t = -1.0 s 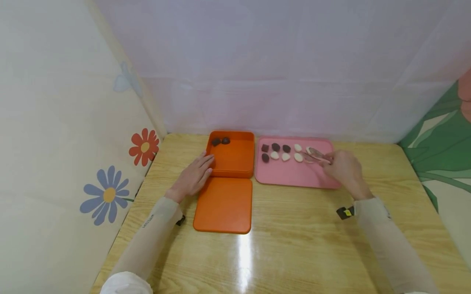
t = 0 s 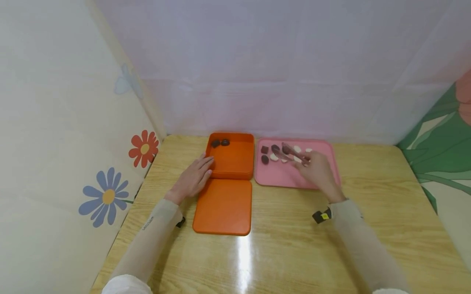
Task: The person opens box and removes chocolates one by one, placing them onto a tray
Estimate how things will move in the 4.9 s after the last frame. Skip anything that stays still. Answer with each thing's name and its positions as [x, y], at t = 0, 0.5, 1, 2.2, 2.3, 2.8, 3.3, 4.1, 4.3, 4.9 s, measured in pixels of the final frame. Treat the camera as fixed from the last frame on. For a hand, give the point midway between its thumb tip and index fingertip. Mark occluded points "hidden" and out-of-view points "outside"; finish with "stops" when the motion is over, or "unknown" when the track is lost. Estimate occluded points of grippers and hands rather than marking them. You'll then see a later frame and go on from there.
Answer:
metal tongs: [291, 154] [275, 148] [263, 145] [239, 139] [237, 140] [236, 141] [236, 143] [232, 143] [233, 144] [237, 143]
right hand: [286, 161] [270, 155] [257, 151] [236, 144] [234, 144] [232, 149] stops

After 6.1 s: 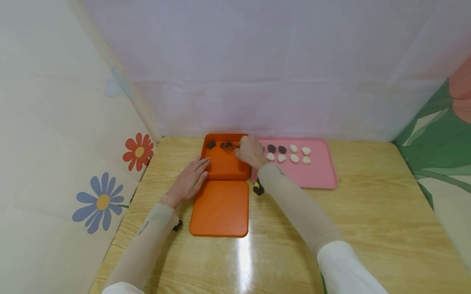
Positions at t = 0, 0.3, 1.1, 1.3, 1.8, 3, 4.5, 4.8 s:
metal tongs: [233, 146] [233, 146] [247, 143] [253, 141] [272, 141] [314, 147] [331, 155] [327, 153]
oval dark chocolate: [225, 145] [225, 145] [236, 139] [242, 137] [259, 135] [302, 141] [317, 151] [317, 151]
right hand: [233, 153] [233, 153] [241, 148] [251, 150] [267, 145] [313, 154] [327, 160] [323, 157]

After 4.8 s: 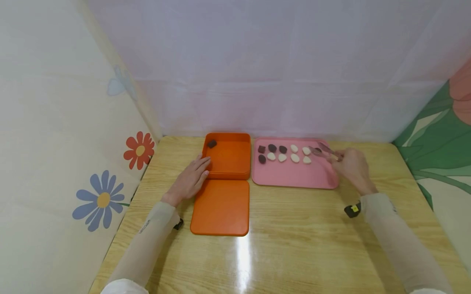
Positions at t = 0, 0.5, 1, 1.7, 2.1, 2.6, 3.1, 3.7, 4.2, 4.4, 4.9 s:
metal tongs: [327, 153] [312, 149] [291, 144] [266, 139] [248, 138] [238, 139] [230, 141] [224, 146] [223, 147] stops
right hand: [323, 157] [308, 157] [285, 148] [260, 142] [244, 145] [233, 141] [226, 144] [221, 147] [217, 149] [216, 152] [214, 154]

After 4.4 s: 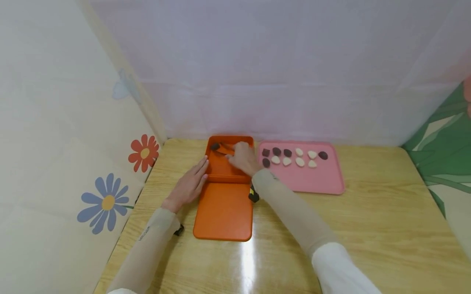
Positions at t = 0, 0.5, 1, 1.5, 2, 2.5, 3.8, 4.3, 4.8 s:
metal tongs: [226, 150] [223, 150] [224, 150] [227, 148] [232, 148] [238, 148] [278, 149] [294, 152] [312, 155]
rectangular dark chocolate: [215, 147] [216, 147] [216, 147] [219, 145] [222, 143] [228, 141] [264, 142] [281, 143] [297, 145]
right hand: [220, 155] [217, 157] [220, 156] [221, 153] [226, 151] [233, 152] [272, 156] [288, 158] [306, 159]

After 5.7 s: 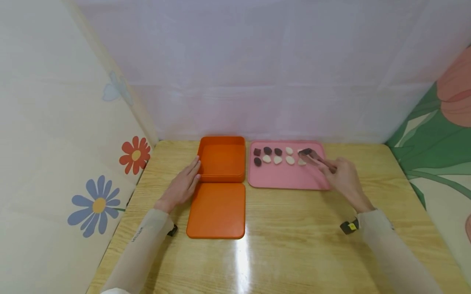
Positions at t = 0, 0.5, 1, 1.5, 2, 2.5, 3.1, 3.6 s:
metal tongs: [319, 161] [322, 164] [326, 166] [324, 168] [326, 167] [331, 166] [338, 166] hidden
rectangular dark chocolate: [305, 152] [309, 156] [314, 158] [312, 161] stops
right hand: [315, 165] [319, 169] [322, 171] [322, 173] [325, 173] [328, 171] [334, 170] unknown

